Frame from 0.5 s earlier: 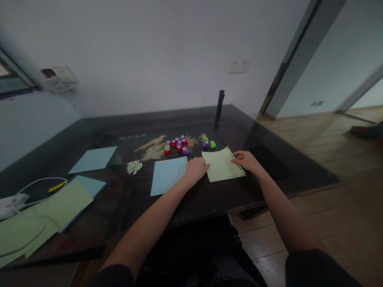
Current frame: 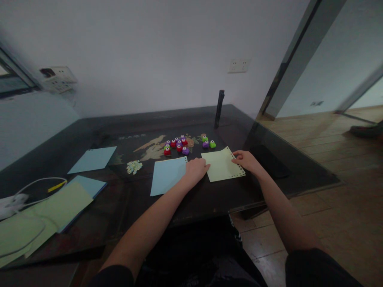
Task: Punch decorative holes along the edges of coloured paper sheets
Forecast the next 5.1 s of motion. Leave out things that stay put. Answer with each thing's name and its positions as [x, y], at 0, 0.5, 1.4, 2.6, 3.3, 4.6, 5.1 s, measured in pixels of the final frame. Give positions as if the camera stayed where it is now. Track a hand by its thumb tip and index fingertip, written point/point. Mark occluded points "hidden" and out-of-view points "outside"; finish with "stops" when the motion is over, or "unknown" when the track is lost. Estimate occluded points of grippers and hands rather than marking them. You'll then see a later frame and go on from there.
light blue punched paper sheet: [168, 175] [168, 175] [168, 175] [168, 175] [164, 178] [163, 176] [156, 163]
left hand: [209, 165]/[203, 167] [209, 165]/[204, 167] [188, 155]/[187, 157] [166, 172]/[164, 161] [167, 172]/[164, 162] [160, 163]/[159, 160] [156, 152]/[156, 150]
right hand: [232, 161]/[232, 157] [233, 161]/[232, 157] [222, 151]/[219, 151] [181, 169]/[181, 158] [180, 170]/[181, 158] [182, 163]/[183, 157] [181, 158]/[181, 158]

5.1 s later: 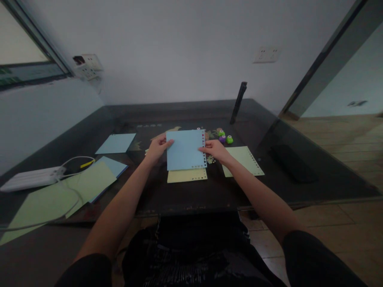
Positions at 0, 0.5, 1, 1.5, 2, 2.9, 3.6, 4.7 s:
light blue punched paper sheet: [186, 150] [190, 141] [192, 141] [194, 139] [220, 122] [223, 124] stops
small purple craft punch: [184, 134] [184, 134] [184, 134] [184, 134] [184, 134] [184, 134] [183, 134] [205, 150]
left hand: [174, 141]/[174, 140] [179, 147]/[180, 147] [181, 147]/[180, 148] [180, 144]/[181, 147] [178, 146]/[179, 144] [180, 135]/[179, 134] [183, 139]/[182, 135] [206, 157]/[209, 147]
right hand: [198, 150]/[198, 150] [199, 149]/[199, 150] [200, 152]/[200, 149] [202, 149]/[203, 147] [221, 136]/[222, 135] stops

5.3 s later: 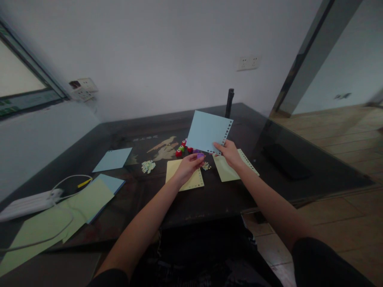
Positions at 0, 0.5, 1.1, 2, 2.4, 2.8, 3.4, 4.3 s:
right hand: [212, 144]/[213, 143] [211, 148]/[212, 144] [207, 149]/[208, 147] [206, 152]/[208, 153] stops

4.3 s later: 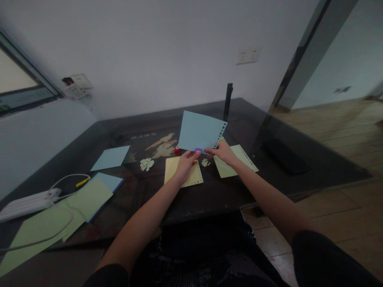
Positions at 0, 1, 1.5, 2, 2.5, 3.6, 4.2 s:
light blue punched paper sheet: [202, 132] [202, 132] [202, 132] [202, 132] [202, 131] [212, 135] [211, 138]
small purple craft punch: [197, 150] [198, 150] [198, 150] [198, 150] [197, 150] [203, 154] [204, 156]
left hand: [200, 152]/[200, 152] [201, 151]/[200, 152] [200, 152]/[199, 153] [200, 152]/[200, 152] [201, 151]/[199, 153] [208, 155]/[207, 156] [208, 156]/[207, 158]
right hand: [204, 150]/[206, 150] [204, 151]/[206, 151] [204, 150]/[206, 151] [204, 150]/[207, 151] [204, 150]/[207, 151] [211, 155]/[212, 155] [213, 155]/[213, 154]

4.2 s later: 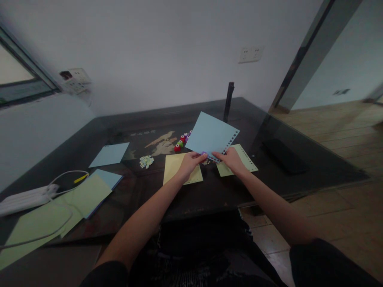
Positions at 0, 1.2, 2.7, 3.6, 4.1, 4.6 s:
light blue punched paper sheet: [212, 136] [217, 132] [236, 122] [251, 115] [252, 115] [227, 125]
small purple craft punch: [204, 155] [201, 156] [202, 148] [221, 130] hidden hidden
left hand: [208, 155]/[207, 157] [206, 153]/[207, 157] [204, 148]/[203, 150] [223, 134]/[223, 131] unknown
right hand: [213, 153]/[213, 153] [215, 148]/[216, 148] [232, 137]/[232, 138] [242, 132]/[241, 134] [243, 131]/[242, 133] [227, 141]/[227, 144]

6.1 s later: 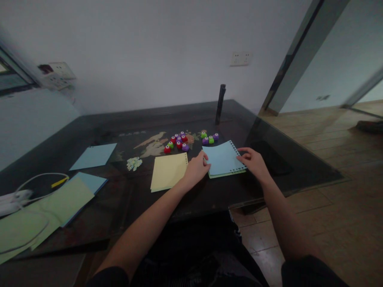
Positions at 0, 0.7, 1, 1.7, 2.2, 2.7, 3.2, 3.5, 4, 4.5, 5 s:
yellow punched paper sheet: [169, 171] [169, 171] [169, 171] [169, 171] [169, 171] [169, 171] [169, 171] [169, 171] [168, 172] [167, 172] [168, 153]
left hand: [209, 166]/[208, 161] [209, 169]/[209, 166] [208, 169]/[209, 166] [210, 168]/[210, 166] [209, 168]/[210, 167] [206, 163]/[207, 163] [160, 157]/[163, 156] [168, 165]/[167, 157] [168, 165]/[166, 156] [165, 161]/[163, 157] [168, 162]/[170, 159]
right hand: [237, 157]/[237, 152] [237, 161]/[235, 155] [237, 160]/[235, 156] [237, 160]/[235, 157] [237, 160]/[235, 159] [237, 156]/[236, 157] [183, 153]/[182, 153] [181, 162]/[181, 153] [181, 163]/[180, 155] [182, 161]/[184, 158] [185, 143]/[187, 142]

